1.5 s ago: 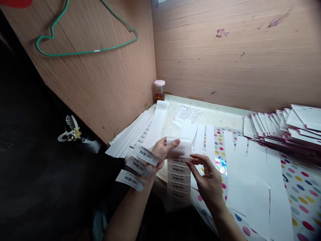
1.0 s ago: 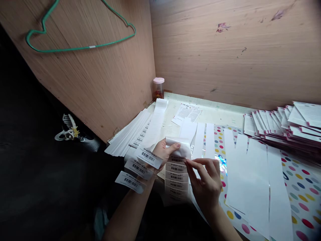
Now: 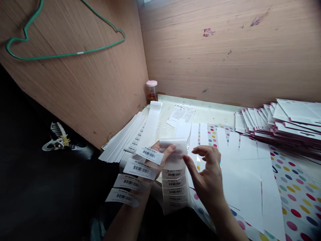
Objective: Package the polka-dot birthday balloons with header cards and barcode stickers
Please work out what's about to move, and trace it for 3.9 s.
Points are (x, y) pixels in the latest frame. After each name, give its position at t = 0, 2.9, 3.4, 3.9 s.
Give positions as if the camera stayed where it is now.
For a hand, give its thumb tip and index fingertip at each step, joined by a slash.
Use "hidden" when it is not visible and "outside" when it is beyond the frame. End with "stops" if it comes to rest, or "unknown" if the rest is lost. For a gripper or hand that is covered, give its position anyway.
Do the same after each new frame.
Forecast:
barcode sticker: (149, 154) (143, 158) (140, 159) (137, 161)
barcode sticker: (140, 169) (133, 170) (130, 171) (126, 172)
barcode sticker: (131, 183) (128, 184) (125, 185) (121, 187)
left hand: (177, 145)/(176, 143) (168, 136)/(168, 136) unknown
right hand: (182, 159)/(188, 154) (151, 197)/(153, 188) (171, 161)/(170, 157) (168, 160)/(169, 160)

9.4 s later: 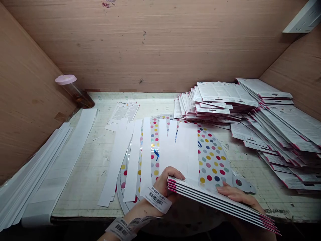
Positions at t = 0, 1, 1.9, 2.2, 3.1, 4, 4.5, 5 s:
stack of pink-edged birthday cards: (218, 203) (189, 140) (167, 152) (167, 152) (168, 151) (166, 153) (166, 152) hidden
white paper band: hidden hidden (164, 178) (164, 179) (168, 180) (166, 157) (165, 156) hidden
barcode sticker: (156, 198) (105, 170) (139, 160) (141, 158) (144, 157) (143, 159) (144, 157) hidden
barcode sticker: hidden hidden (126, 180) (129, 176) (133, 174) (130, 174) (131, 173) hidden
left hand: (181, 194)/(179, 179) (140, 156)/(135, 133) (155, 170)/(158, 153) (155, 171)/(159, 153) (156, 169)/(162, 148) (156, 171)/(161, 152) (157, 171)/(163, 154) unknown
right hand: (226, 207)/(230, 200) (202, 143)/(205, 137) (162, 124)/(162, 120) (162, 129)/(161, 129) (171, 199)/(160, 195) (163, 146)/(166, 150) (163, 145)/(165, 147) (143, 161)/(144, 163)

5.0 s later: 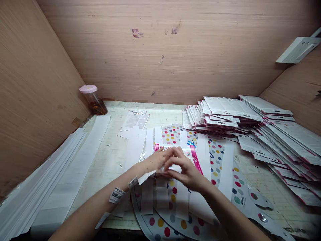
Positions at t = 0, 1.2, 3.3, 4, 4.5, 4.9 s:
stack of pink-edged birthday cards: hidden (177, 162) (111, 144) stops
stack of pink-edged birthday cards: hidden hidden (226, 106) (230, 178) (211, 192) (210, 191)
barcode sticker: hidden (179, 160) hidden (112, 138) stops
right hand: (165, 167)/(166, 169) (176, 150)/(179, 146) (218, 121)/(218, 108) (250, 188)/(242, 182) (240, 137)/(237, 123) (242, 117)/(237, 107)

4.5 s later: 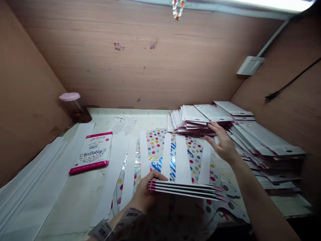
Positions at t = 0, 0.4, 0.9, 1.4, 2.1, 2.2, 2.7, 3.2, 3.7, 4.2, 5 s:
stack of pink-edged birthday cards: (186, 188) (184, 188) (190, 196) (187, 186) (171, 159) (170, 161) (171, 161) (171, 159) (172, 161) stops
white paper band: (166, 164) (166, 164) (166, 164) (166, 164) (166, 164) (166, 164) (163, 178) (159, 180) (160, 181) (164, 159) (165, 160)
barcode sticker: hidden hidden hidden hidden (133, 189) (136, 189) (137, 187) (141, 185) (141, 179) (139, 171) (146, 170)
left hand: (169, 190)/(165, 181) (170, 189)/(164, 182) (168, 197)/(159, 166) (166, 187)/(161, 179) (159, 180)/(166, 165) (160, 177)/(166, 166) (163, 175)/(166, 165) (165, 176)/(167, 158) (164, 177)/(169, 159) (163, 166)/(167, 161) (168, 165)/(170, 152)
right hand: (210, 138)/(208, 126) (214, 120)/(211, 112) (231, 201)/(210, 180) (203, 193)/(203, 185) (179, 160)/(184, 154) (180, 160)/(185, 152) (168, 133)/(170, 133) (167, 176)/(164, 170) (170, 209)/(162, 200) (170, 156)/(170, 158) (167, 153)/(166, 151)

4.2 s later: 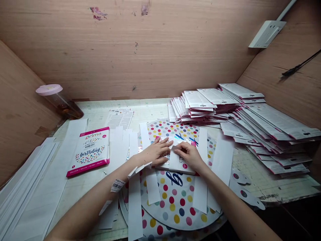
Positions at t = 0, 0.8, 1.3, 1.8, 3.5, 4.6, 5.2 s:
stack of pink-edged birthday cards: (177, 155) (177, 154) (179, 157) (179, 157) (176, 154) (91, 146) (88, 148)
barcode sticker: (143, 167) (149, 165) (151, 170) (162, 178) (173, 148) hidden hidden
left hand: (168, 160)/(171, 154) (173, 158)/(174, 143) (171, 159)/(174, 141) (174, 161)/(174, 141) (175, 160)/(174, 145) (95, 143)/(89, 134) (131, 162)/(132, 151)
right hand: (175, 148)/(175, 151) (172, 146)/(171, 144) (166, 177)/(160, 182) (166, 185)/(169, 189) (176, 163)/(179, 150) (199, 112)/(196, 103) (190, 107)/(191, 101)

